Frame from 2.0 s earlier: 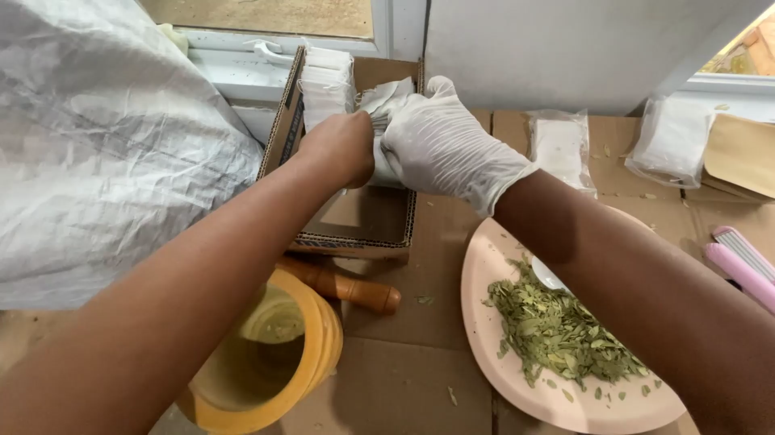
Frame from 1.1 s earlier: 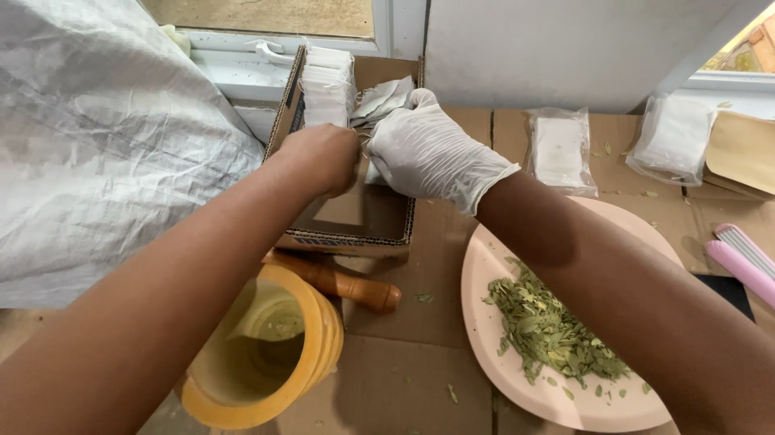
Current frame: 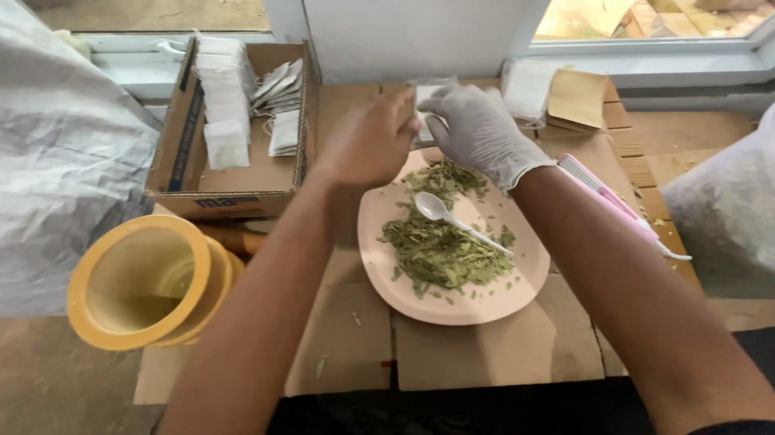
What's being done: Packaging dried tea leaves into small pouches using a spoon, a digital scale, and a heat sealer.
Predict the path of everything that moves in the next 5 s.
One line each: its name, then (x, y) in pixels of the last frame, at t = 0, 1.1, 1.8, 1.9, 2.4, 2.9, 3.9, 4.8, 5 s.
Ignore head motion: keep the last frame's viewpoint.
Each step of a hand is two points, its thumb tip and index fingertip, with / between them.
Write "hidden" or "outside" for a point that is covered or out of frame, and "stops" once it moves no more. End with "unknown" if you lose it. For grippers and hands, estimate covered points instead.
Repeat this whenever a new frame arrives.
clear plastic pack of empty tea bags: (430, 103) (460, 150) (463, 153) (455, 155) (453, 180) (433, 169) (437, 171) (441, 174) (444, 177)
left hand: (414, 121)/(414, 102) (435, 165)/(434, 157) (453, 178)/(437, 147) (437, 170)/(421, 136) (473, 204)/(435, 134) (426, 174)/(432, 133) (430, 170)/(455, 140) (450, 192)/(453, 140) (467, 191)/(468, 144)
right hand: (425, 118)/(421, 113) (479, 165)/(477, 143) (486, 168)/(492, 151) (490, 167)/(495, 152) (472, 185)/(464, 191) (475, 187)/(467, 174) (463, 188)/(467, 179) (466, 183)/(485, 168) (470, 185)/(486, 175)

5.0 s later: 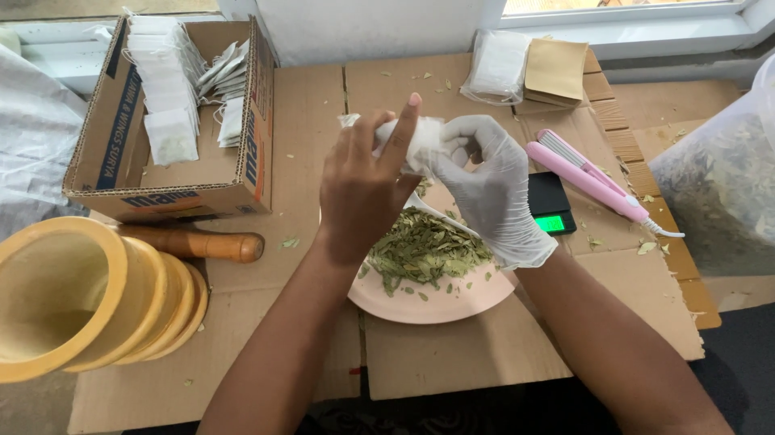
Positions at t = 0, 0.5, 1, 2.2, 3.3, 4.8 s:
clear plastic pack of empty tea bags: (394, 139) (384, 132) (368, 110) (378, 100) stops
white drawstring tea bag: (427, 138) (442, 112) (453, 73) (424, 107) (415, 138) (377, 135)
left hand: (425, 158)/(416, 101) (395, 150)/(373, 88) (396, 134)/(349, 98) (350, 144)/(362, 113) (415, 156)/(403, 127) (391, 134)/(380, 129)
right hand: (424, 148)/(440, 136) (477, 114)/(463, 120) (488, 107)/(485, 83) (425, 151)/(427, 110) (441, 133)/(434, 125) (461, 238)/(468, 227)

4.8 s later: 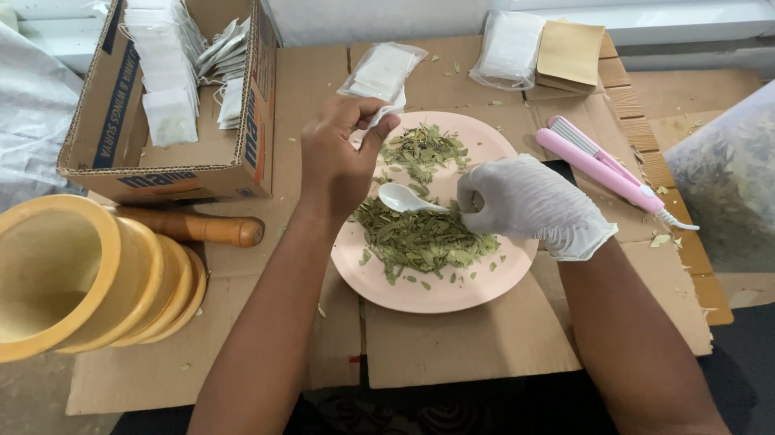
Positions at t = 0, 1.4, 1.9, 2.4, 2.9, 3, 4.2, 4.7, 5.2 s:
white drawstring tea bag: (381, 117) (386, 128) (390, 130) (407, 138) (411, 141) (412, 143) (403, 142) (402, 144) (389, 139)
white plastic spoon: (424, 204) (464, 115) (465, 118) (464, 130) (460, 136) (461, 136) (480, 117) (474, 123) (509, 94)
left hand: (397, 116)/(385, 111) (403, 133)/(394, 116) (422, 154)/(400, 88) (434, 159)/(419, 100) (435, 176)/(422, 96) (435, 178)/(424, 97) (431, 169)/(412, 99) (427, 164)/(412, 100) (415, 159)/(395, 96)
right hand: (466, 226)/(474, 216) (498, 119)/(485, 115) (501, 121)/(489, 115) (486, 134)/(473, 125) (477, 138)/(462, 132) (482, 138)/(465, 135) (511, 111)/(503, 99) (501, 117)/(493, 106) (567, 79)/(551, 77)

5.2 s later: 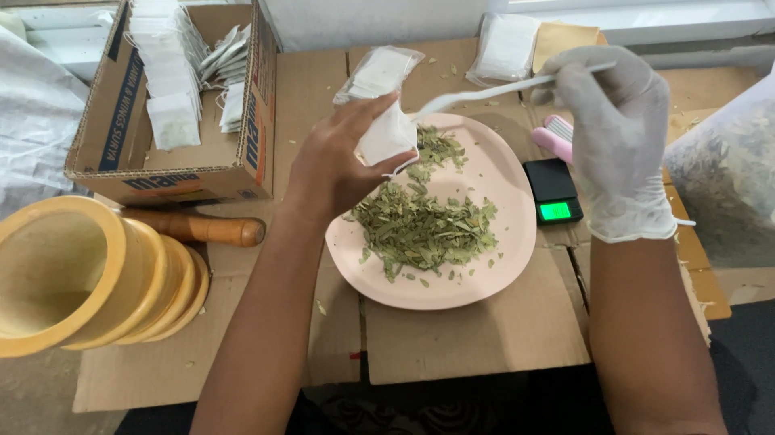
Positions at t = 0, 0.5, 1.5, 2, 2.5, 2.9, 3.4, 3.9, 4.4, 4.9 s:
white drawstring tea bag: (387, 137) (375, 129) (355, 192) (364, 199) (369, 216) (386, 229) (377, 217) (374, 211) (377, 222) (377, 221)
white plastic spoon: (503, 89) (507, 147) (535, 170) (487, 190) (494, 183) (468, 194) (473, 186) (483, 180) (486, 190) (481, 196)
left hand: (413, 156)/(393, 94) (402, 152)/(380, 91) (375, 210)/(360, 157) (383, 220)/(371, 168) (386, 236)/(378, 189) (402, 253)/(399, 201) (395, 240)/(381, 189) (394, 234)/(381, 175) (399, 246)/(390, 184) (402, 244)/(395, 186)
right hand: (559, 74)/(544, 73) (553, 138)/(546, 126) (544, 135)/(563, 159) (518, 162)/(512, 180) (537, 157)/(526, 167) (491, 178)/(490, 173) (508, 161)/(499, 163) (523, 153)/(513, 154) (538, 161)/(520, 180) (527, 172)/(518, 179)

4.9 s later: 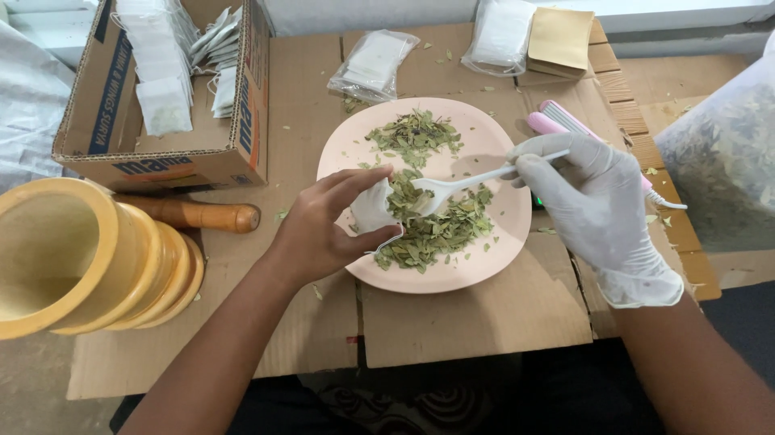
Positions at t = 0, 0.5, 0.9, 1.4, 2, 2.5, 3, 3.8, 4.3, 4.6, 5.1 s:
white drawstring tea bag: (373, 208) (377, 195) (380, 187) (372, 185) (369, 182) (344, 158) (341, 155) (336, 154) stops
white plastic spoon: (476, 180) (457, 177) (445, 183) (442, 177) (441, 174) (446, 210) (425, 151) (422, 150) (425, 143) (403, 181) (430, 206)
left hand: (398, 231)/(390, 171) (402, 217)/(382, 152) (402, 208)/(379, 145) (396, 204)/(374, 143) (393, 200)/(370, 143) (365, 180)/(337, 123) (366, 175)/(337, 125) (360, 174)/(332, 124) stops
right hand: (522, 155)/(513, 162) (500, 176)/(501, 166) (481, 188)/(486, 185) (499, 183)/(503, 176) (497, 201)/(490, 190) (473, 186)/(471, 179) (448, 158)/(446, 143) (448, 155)/(447, 141) (452, 154)/(452, 141) (423, 181)/(417, 168) (453, 190)/(450, 179)

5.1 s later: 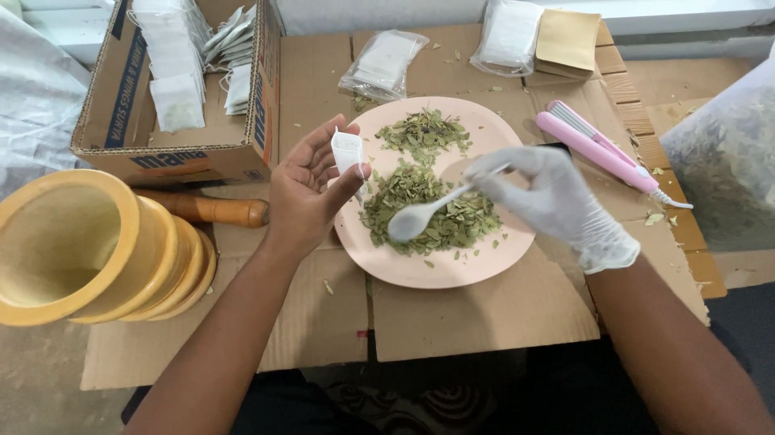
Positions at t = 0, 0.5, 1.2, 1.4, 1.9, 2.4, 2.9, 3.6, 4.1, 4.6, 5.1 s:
white drawstring tea bag: (346, 153) (358, 160) (366, 166) (373, 173) (387, 191) (389, 189) (387, 188) (394, 198) (403, 201) (403, 197) (397, 193)
white plastic spoon: (441, 202) (482, 166) (486, 155) (505, 150) (505, 182) (490, 170) (499, 162) (494, 165) (481, 176) (463, 179) (452, 184)
left hand: (372, 172)/(342, 121) (382, 183)/(355, 128) (384, 189)/(363, 134) (388, 194)/(372, 140) (398, 207)/(392, 158) (406, 215)/(386, 144) (403, 210)/(384, 141) (408, 219)/(399, 165) (411, 224)/(400, 159) (378, 184)/(379, 146) (374, 176)/(372, 139)
right hand: (464, 186)/(460, 175) (508, 142)/(505, 141) (529, 130)/(517, 136) (551, 128)/(538, 122) (536, 143)/(530, 157) (521, 141)/(507, 143) (540, 132)/(530, 154) (545, 137)/(526, 146) (520, 171)/(519, 160) (510, 185)/(498, 178) (498, 194)/(493, 185)

